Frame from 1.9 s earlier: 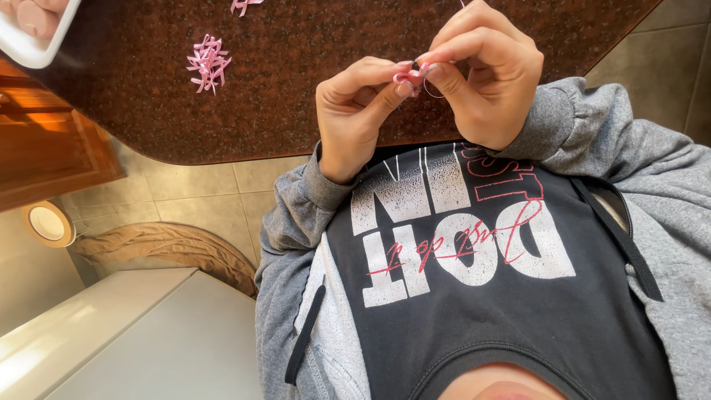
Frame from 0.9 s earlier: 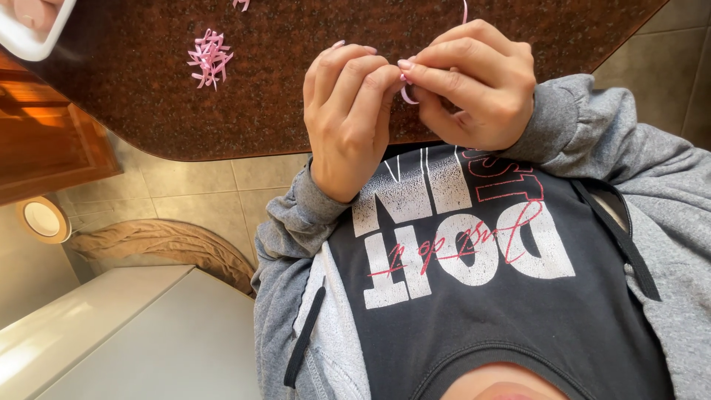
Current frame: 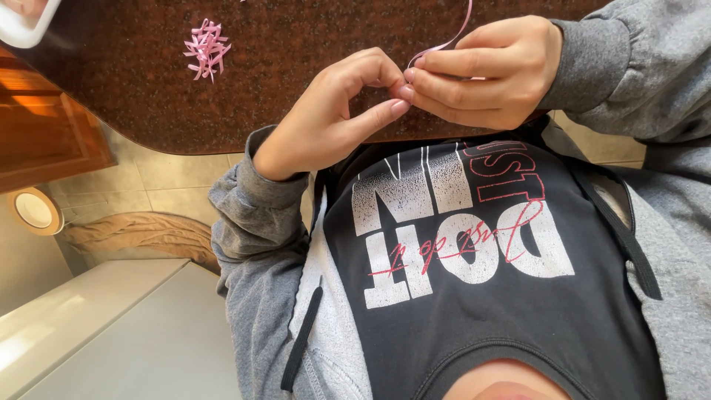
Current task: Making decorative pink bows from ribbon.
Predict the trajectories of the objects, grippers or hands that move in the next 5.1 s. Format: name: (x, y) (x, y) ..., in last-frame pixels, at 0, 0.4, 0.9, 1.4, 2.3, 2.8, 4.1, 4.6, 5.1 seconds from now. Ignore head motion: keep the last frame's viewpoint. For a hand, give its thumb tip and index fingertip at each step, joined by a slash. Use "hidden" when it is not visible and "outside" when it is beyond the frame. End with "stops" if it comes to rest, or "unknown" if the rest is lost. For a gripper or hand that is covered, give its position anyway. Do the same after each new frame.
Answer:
thin pink satin ribbon: (410, 73) (406, 77) (402, 76) (403, 72) (416, 58) (414, 55) (412, 93) stops
left hand: (408, 101)/(404, 101) (401, 90)/(396, 93) (398, 86)/(396, 86) (397, 79)/(392, 84) (416, 67)/(413, 59) (414, 66)/(409, 59) (405, 99)/(404, 97) stops
right hand: (423, 77)/(404, 87) (434, 54)/(401, 30) (414, 84)/(414, 79) (404, 67)/(410, 71) (416, 56)/(426, 59) (412, 55)/(423, 59) (421, 104)/(420, 87) (414, 102)/(416, 83) (414, 99)/(417, 80)

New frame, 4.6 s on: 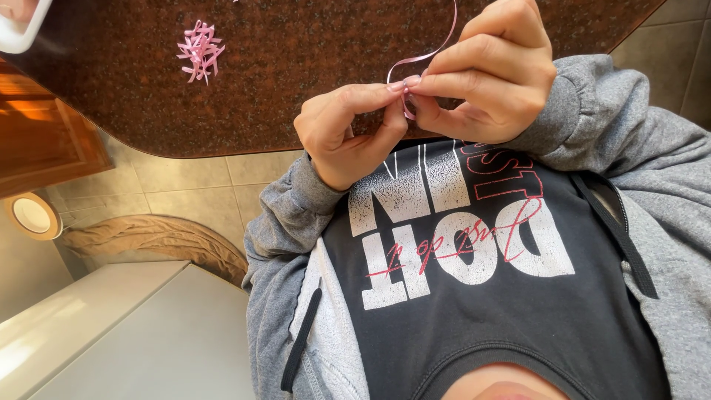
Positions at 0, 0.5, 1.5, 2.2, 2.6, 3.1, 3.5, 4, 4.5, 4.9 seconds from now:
thin pink satin ribbon: (405, 89) (407, 89) (406, 84) (403, 75) (409, 74) (408, 79) (409, 71) (404, 68) (403, 54) (410, 66)
left hand: (400, 95)/(399, 92) (403, 95)/(401, 93) (406, 96)/(390, 67) (397, 83)/(379, 48) (404, 88)/(400, 74) (402, 96)/(402, 84) (403, 87)/(402, 66) (393, 78)/(390, 63) (396, 74)/(379, 59) (312, 64)/(292, 39)
right hand: (410, 100)/(412, 81) (411, 97)/(413, 78) (414, 105)/(413, 82) (406, 94)/(409, 77) (409, 99)/(412, 77) (409, 100)/(411, 76) (410, 93)/(412, 73) (417, 56)/(421, 60) (402, 111)/(390, 87) (435, 60)/(448, 75)

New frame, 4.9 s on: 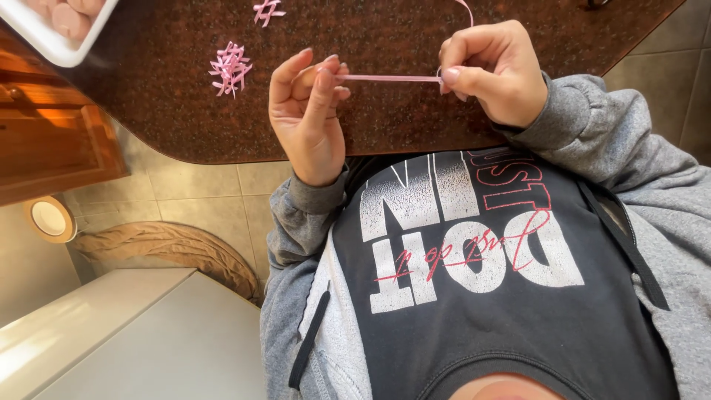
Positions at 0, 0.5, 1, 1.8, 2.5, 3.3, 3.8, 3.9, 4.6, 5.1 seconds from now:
thin pink satin ribbon: (417, 79) (407, 95) (414, 112) (416, 104) (410, 98) (409, 90) (412, 91) (414, 93) (415, 78) (415, 77)
left hand: (329, 77)/(312, 55) (381, 88)/(372, 73) (391, 96)/(397, 88) (406, 120)/(410, 94) (408, 102)/(413, 86) (388, 96)/(388, 99) (398, 99)/(397, 101) (403, 99)/(403, 99) (411, 84)/(410, 84) (408, 90)/(400, 78)
right hand: (440, 74)/(451, 88) (406, 106)/(399, 86) (417, 107)/(430, 111) (432, 99)/(434, 105) (417, 100)/(421, 114) (424, 90)/(424, 99) (423, 100)/(411, 84) (421, 101)/(406, 79) (413, 67)/(419, 73) (417, 62)/(422, 68)

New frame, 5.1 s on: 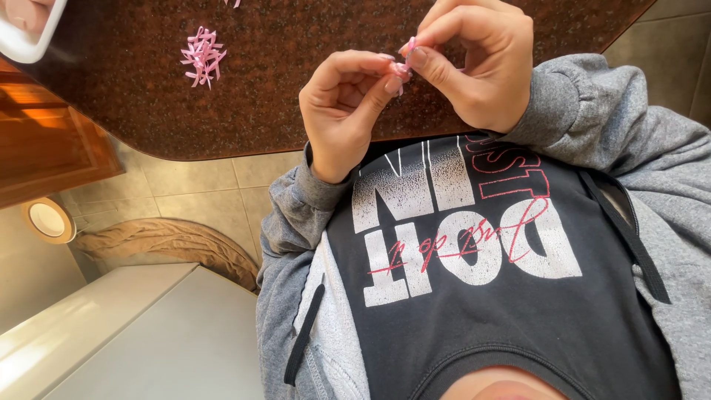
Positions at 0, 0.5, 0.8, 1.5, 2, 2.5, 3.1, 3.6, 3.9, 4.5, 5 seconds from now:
thin pink satin ribbon: (404, 63) (408, 56) (410, 55) (400, 66) (394, 52) (388, 54) (388, 59) (390, 78) (394, 87) (399, 96) (400, 90)
left hand: (397, 78)/(388, 65) (408, 73)/(398, 63) (403, 73)/(408, 65) (394, 71)/(394, 72) (377, 67)/(393, 57) (381, 65)/(387, 62) (386, 66)/(386, 59) (395, 88)/(391, 75) (400, 101)/(400, 89) (405, 111)/(403, 96) (401, 97)/(400, 85)
right hand: (406, 47)/(412, 53) (406, 46)/(408, 52) (405, 47)/(405, 55) (396, 55)/(402, 60) (406, 45)/(397, 46) (396, 55)/(386, 47) (398, 56)/(390, 61) (407, 74)/(400, 76) (409, 85)/(404, 84) (412, 101)/(408, 91) (407, 84)/(403, 79)

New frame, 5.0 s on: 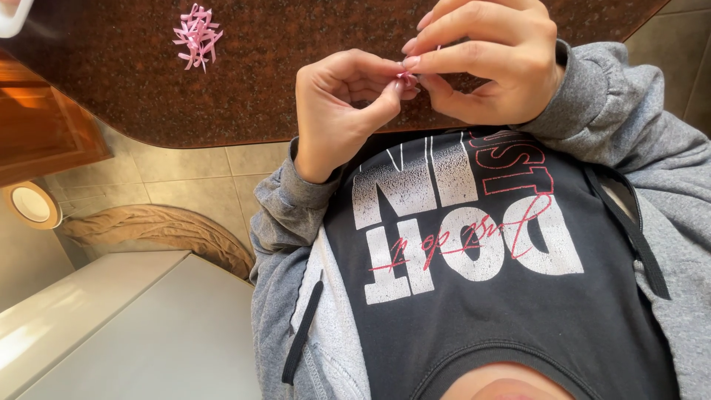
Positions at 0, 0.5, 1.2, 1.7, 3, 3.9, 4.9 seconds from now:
thin pink satin ribbon: (407, 78) (406, 73) (405, 81) (399, 82) (411, 68) (401, 68) (410, 59)
left hand: (407, 86)/(407, 73) (412, 86)/(409, 76) (408, 97)/(389, 40) (396, 94)/(382, 44) (398, 75)/(403, 64) (400, 71)/(398, 75) (405, 70)/(405, 61)
right hand: (415, 72)/(411, 67) (417, 82)/(410, 79) (424, 92)/(412, 87) (407, 86)/(402, 80) (413, 60)/(416, 61) (403, 61)/(405, 64) (412, 52)/(419, 58)

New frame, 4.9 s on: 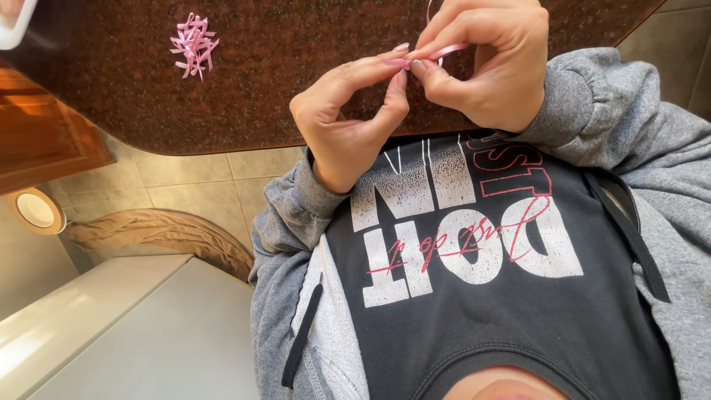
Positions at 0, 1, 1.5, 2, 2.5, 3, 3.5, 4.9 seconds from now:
left hand: (403, 73)/(403, 65) (403, 77)/(373, 67) (401, 73)/(366, 64) (399, 71)/(371, 75) (380, 68)/(374, 65) (406, 73)/(407, 66) (406, 72)/(407, 61) (402, 79)/(402, 70)
right hand: (410, 55)/(417, 61) (411, 54)/(419, 61) (405, 59)/(417, 67) (398, 66)/(413, 67) (408, 57)/(423, 65) (413, 58)/(432, 68) (410, 53)/(422, 62) (412, 57)/(422, 64)

